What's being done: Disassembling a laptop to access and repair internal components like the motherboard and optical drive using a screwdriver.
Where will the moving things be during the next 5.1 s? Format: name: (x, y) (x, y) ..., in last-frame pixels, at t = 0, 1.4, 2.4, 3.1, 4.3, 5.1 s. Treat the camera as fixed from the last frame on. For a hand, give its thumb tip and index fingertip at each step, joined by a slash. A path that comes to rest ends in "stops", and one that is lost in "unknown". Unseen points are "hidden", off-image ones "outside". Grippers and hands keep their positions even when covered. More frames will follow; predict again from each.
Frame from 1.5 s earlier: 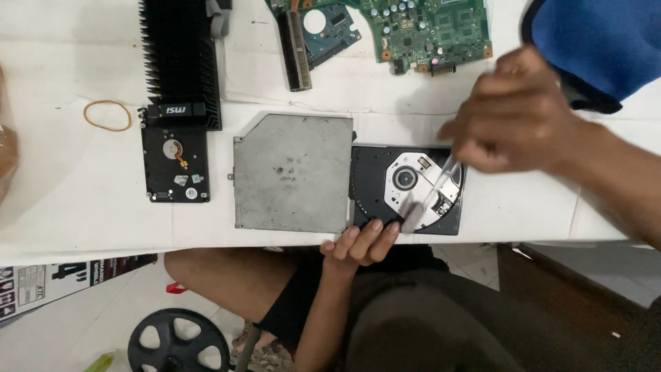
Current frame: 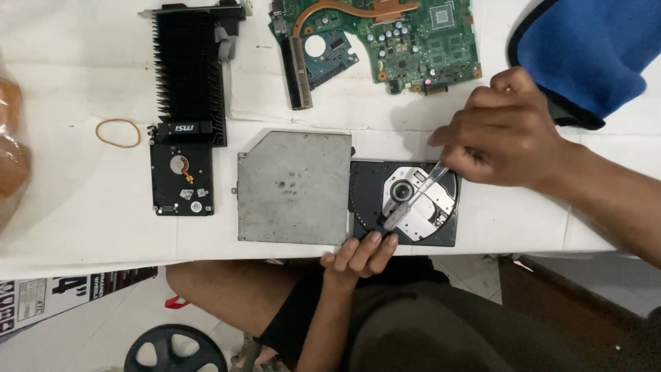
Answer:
clear plastic toothbrush: (424, 187) (423, 184) (430, 157) (424, 155) (420, 182) (433, 149)
right hand: (456, 123)/(443, 129) (462, 119)/(446, 127) (465, 107)/(448, 120) (463, 97)/(445, 106) (458, 118)/(441, 127) (470, 96)/(451, 112)

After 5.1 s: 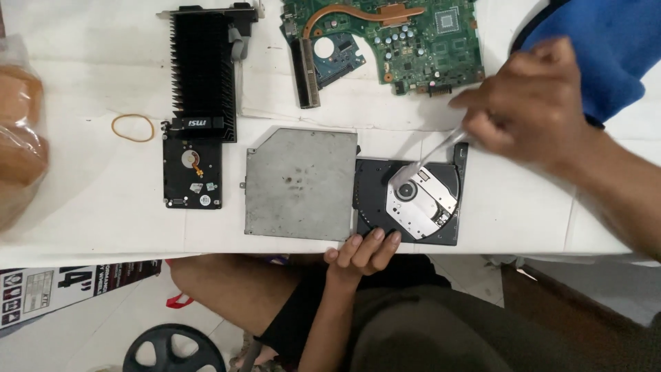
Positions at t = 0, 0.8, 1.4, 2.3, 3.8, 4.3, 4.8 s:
clear plastic toothbrush: (438, 150) (437, 150) (437, 145) (439, 134) (462, 102) (439, 147) (432, 163)
right hand: (474, 100)/(456, 114) (473, 102)/(461, 118) (472, 102)/(457, 110) (480, 91)/(461, 99) (517, 39)/(496, 51) (479, 93)/(462, 103) (459, 118)/(445, 127)

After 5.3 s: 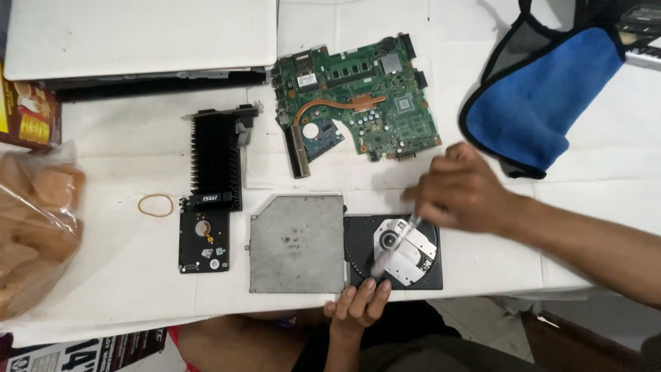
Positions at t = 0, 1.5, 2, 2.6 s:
clear plastic toothbrush: (404, 236) (408, 212) stops
left hand: (381, 281)/(385, 285) (380, 281)/(386, 285) (382, 282)/(386, 285) (403, 314)/(391, 298)
right hand: (419, 185)/(409, 196) (425, 167)/(414, 178) (422, 171)/(412, 181) (419, 174)/(410, 183)

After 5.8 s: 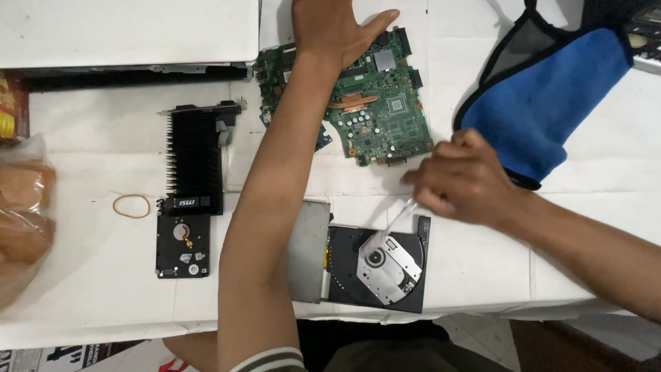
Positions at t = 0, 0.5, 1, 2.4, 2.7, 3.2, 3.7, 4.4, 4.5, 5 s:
right hand: (421, 174)/(411, 188) (408, 186)/(419, 205) (410, 182)/(406, 193) (400, 192)/(401, 190) (408, 177)/(406, 176) (407, 173)/(407, 172) (405, 182)/(405, 180) (405, 177)/(407, 174) (402, 190)/(401, 187) (406, 177)/(406, 177)

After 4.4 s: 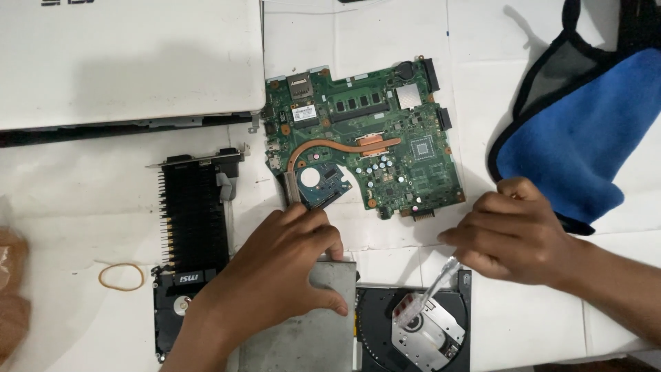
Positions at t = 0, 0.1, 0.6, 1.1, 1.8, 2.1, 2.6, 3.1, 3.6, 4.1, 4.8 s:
clear plastic toothbrush: (438, 279) (438, 297) (437, 283) (438, 285) (437, 273) (438, 272) (439, 298) (436, 308) (439, 267) (438, 298) (437, 280)
right hand: (450, 243)/(449, 236) (446, 257)/(443, 252) (450, 242)/(447, 239) (449, 249)/(446, 241) (450, 233)/(448, 230) (452, 234)/(448, 229) (442, 263)/(442, 257) (437, 273)/(437, 266) (455, 227)/(450, 225) (441, 262)/(442, 260) (450, 236)/(448, 236)

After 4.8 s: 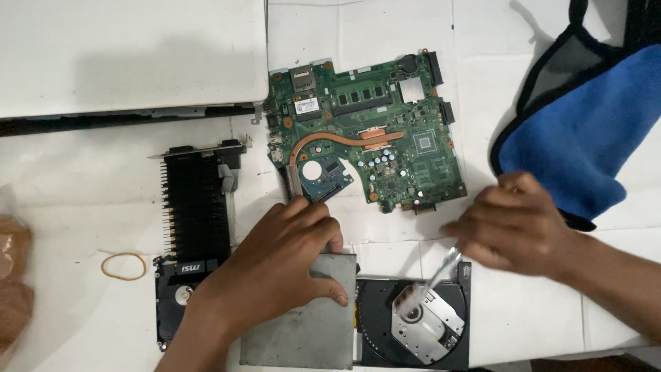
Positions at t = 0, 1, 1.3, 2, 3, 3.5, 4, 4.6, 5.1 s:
clear plastic toothbrush: (438, 273) (439, 266) (439, 266) (438, 280) (471, 230) (423, 272) (423, 272) (418, 247) (416, 258)
left hand: (347, 304)/(333, 259) (343, 296)/(329, 255) (343, 296)/(329, 255) (344, 301)/(325, 259) (459, 351)/(440, 333) (409, 337)/(410, 354) (409, 331)/(411, 348) stops
right hand: (451, 230)/(449, 230) (453, 233)/(449, 230) (455, 235)/(449, 230) (459, 225)/(448, 234) (497, 197)/(521, 209) (427, 242)/(450, 241) (426, 231)/(434, 232) (428, 203)/(453, 207) (427, 219)/(440, 220)

